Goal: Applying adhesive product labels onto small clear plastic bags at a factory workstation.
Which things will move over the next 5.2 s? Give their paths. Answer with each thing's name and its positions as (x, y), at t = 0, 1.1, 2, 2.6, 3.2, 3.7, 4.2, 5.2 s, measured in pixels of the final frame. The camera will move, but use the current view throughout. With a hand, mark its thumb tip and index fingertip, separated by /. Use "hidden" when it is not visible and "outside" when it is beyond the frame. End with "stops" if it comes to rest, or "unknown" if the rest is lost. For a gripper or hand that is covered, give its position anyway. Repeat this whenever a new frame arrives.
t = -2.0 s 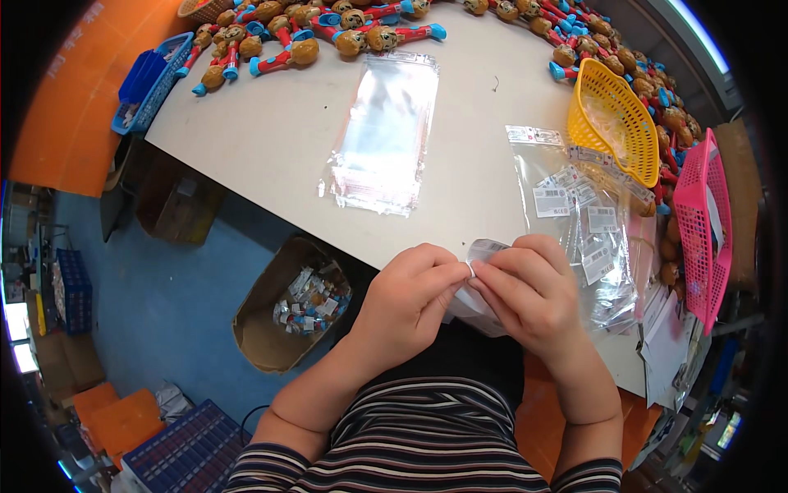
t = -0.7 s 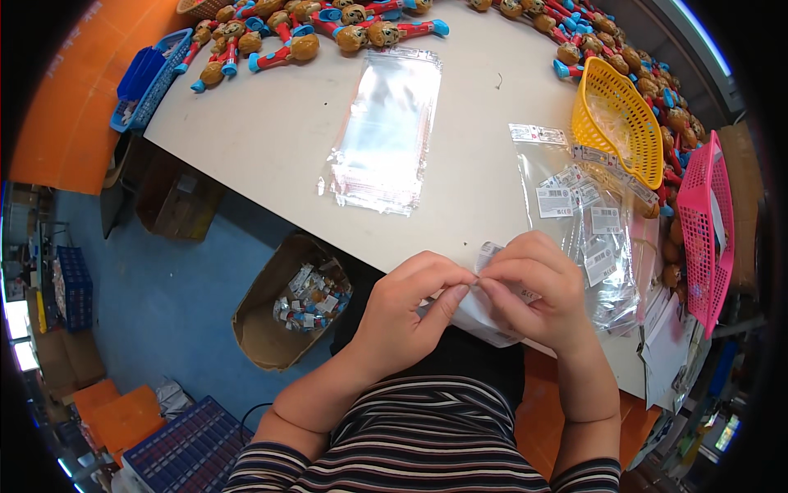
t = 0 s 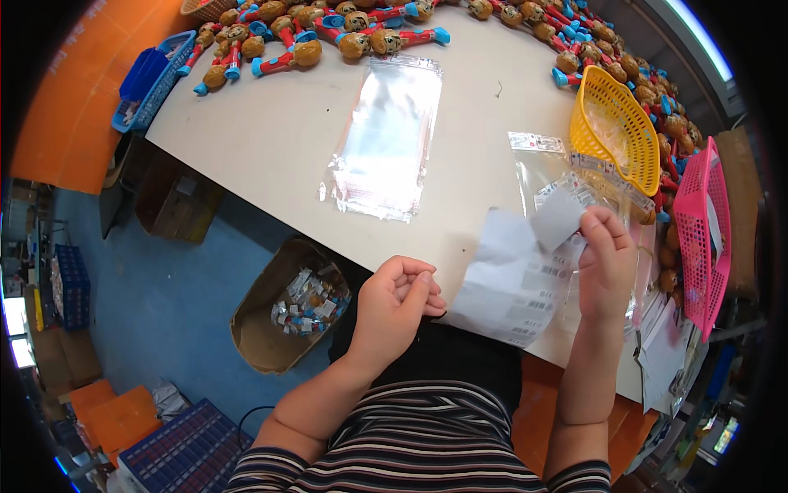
barcode label sticker: (558, 218) (470, 255) (477, 267) (478, 243) (530, 202) (540, 200) (514, 186) (476, 172)
clear plastic bag with printed header: hidden hidden hidden (388, 132) (390, 136) (396, 136) (469, 184) (475, 190)
left hand: (429, 277)/(434, 275) (468, 252)/(451, 240) (461, 271)/(456, 264) (458, 247)/(468, 233) (351, 145)/(330, 130) (371, 141)/(347, 122) (465, 248)/(454, 217) (458, 168)/(444, 149)
right hand: (579, 220)/(573, 214) (478, 274)/(480, 252) (494, 267)/(495, 268) (516, 229)/(511, 218) (561, 206)/(555, 200) (569, 201)/(559, 195) (542, 180)/(533, 181) (496, 165)/(501, 167)

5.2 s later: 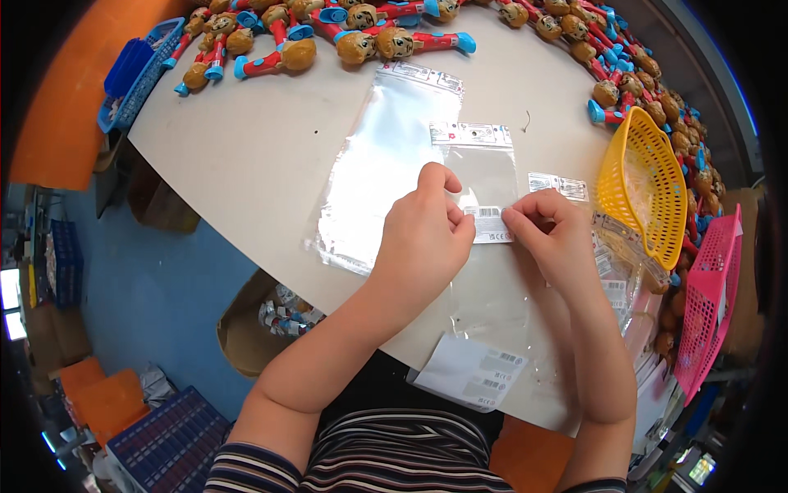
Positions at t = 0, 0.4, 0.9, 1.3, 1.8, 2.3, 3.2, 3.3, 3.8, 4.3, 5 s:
white label backing sheet: (470, 372) (470, 372) (470, 372) (470, 372) (470, 372) (467, 380) (467, 429) (458, 448) (459, 470) (465, 472) (450, 401)
barcode label sticker: (485, 224) (483, 227) (482, 226) (479, 213) (475, 199) (599, 247) (563, 300) stops
clear plastic bag with printed header: (483, 232) (483, 232) (483, 232) (483, 232) (473, 212) (601, 257) (561, 297) stops
barcode label sticker: hidden hidden hidden hidden hidden hidden (524, 370) (523, 377) (524, 402) (526, 391) (587, 369)
left hand: (465, 218)/(452, 192) (466, 221)/(452, 198) (469, 221)/(456, 204) (471, 238)/(473, 201) (459, 251)/(457, 215) (459, 349)/(448, 329) (474, 386)/(471, 370) (470, 403)/(473, 388) (473, 429)/(484, 413) (477, 416)/(480, 405) (416, 324)/(412, 306)
right hand: (509, 215)/(515, 217) (507, 218)/(513, 221) (504, 219)/(512, 218) (504, 222)/(499, 187) (489, 208)/(519, 169) (630, 279)/(649, 233) (491, 397)/(507, 392) (489, 399)/(509, 391) (492, 417)/(505, 418) (500, 407)/(512, 409) (600, 384)/(589, 372)

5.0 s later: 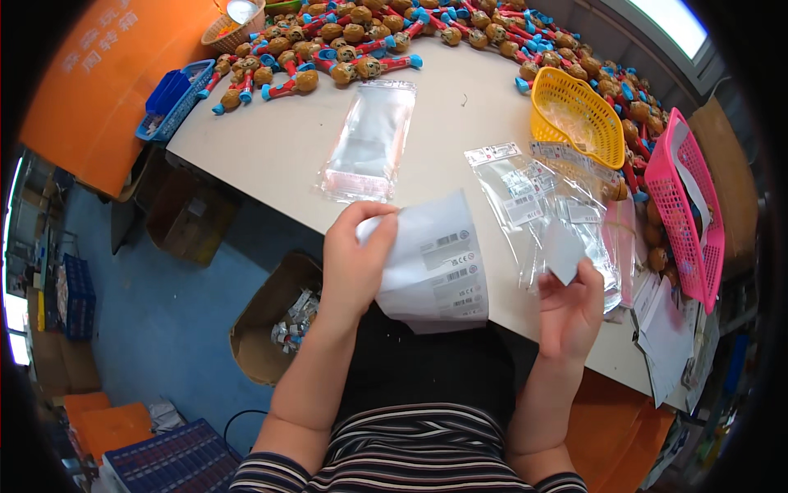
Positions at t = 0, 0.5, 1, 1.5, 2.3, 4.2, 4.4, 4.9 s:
white label backing sheet: (428, 263) (452, 278) (452, 278) (452, 278) (452, 278) hidden hidden hidden
barcode label sticker: (563, 251) (482, 228) (499, 244) (446, 240) (528, 174) (453, 229) stops
clear plastic bag with printed header: (371, 139) (371, 139) (371, 139) (373, 138) (450, 188) (444, 224) stops
left hand: (395, 219)/(393, 215) (465, 229)/(464, 228) (464, 228)/(471, 214) (374, 160)/(369, 156) (462, 246)/(453, 209) (431, 201)/(421, 189) (431, 202)/(422, 190) (431, 221)/(421, 191)
right hand: (581, 261)/(566, 255) (471, 255)/(479, 231) (526, 217)/(526, 214) (436, 275)/(464, 227) (544, 189)/(547, 167) (460, 197)/(459, 200) (459, 197)/(458, 200) (454, 198)/(468, 190)

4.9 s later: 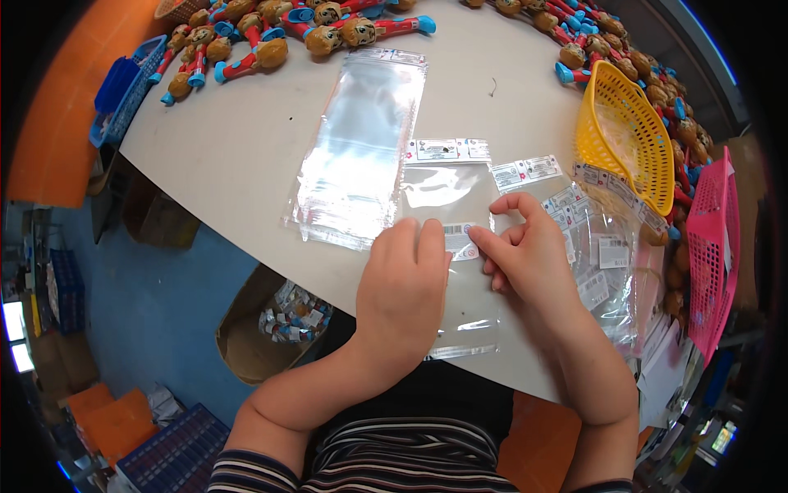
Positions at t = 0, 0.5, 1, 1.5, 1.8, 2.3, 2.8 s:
clear plastic bag with printed header: (452, 246) (452, 246) (452, 246) (451, 235) (555, 242) (552, 257) (530, 282)
left hand: (442, 262)/(432, 226) (450, 279)/(446, 225) (441, 314)/(448, 263) (443, 279)/(448, 261) (579, 289)/(576, 257) (553, 340)/(574, 290) (513, 423)/(557, 384)
right hand: (475, 233)/(491, 217) (469, 271)/(463, 226) (488, 276)/(500, 224) (575, 422)/(577, 411) (517, 407)/(515, 402) (473, 403)/(465, 399) (451, 414)/(449, 415)

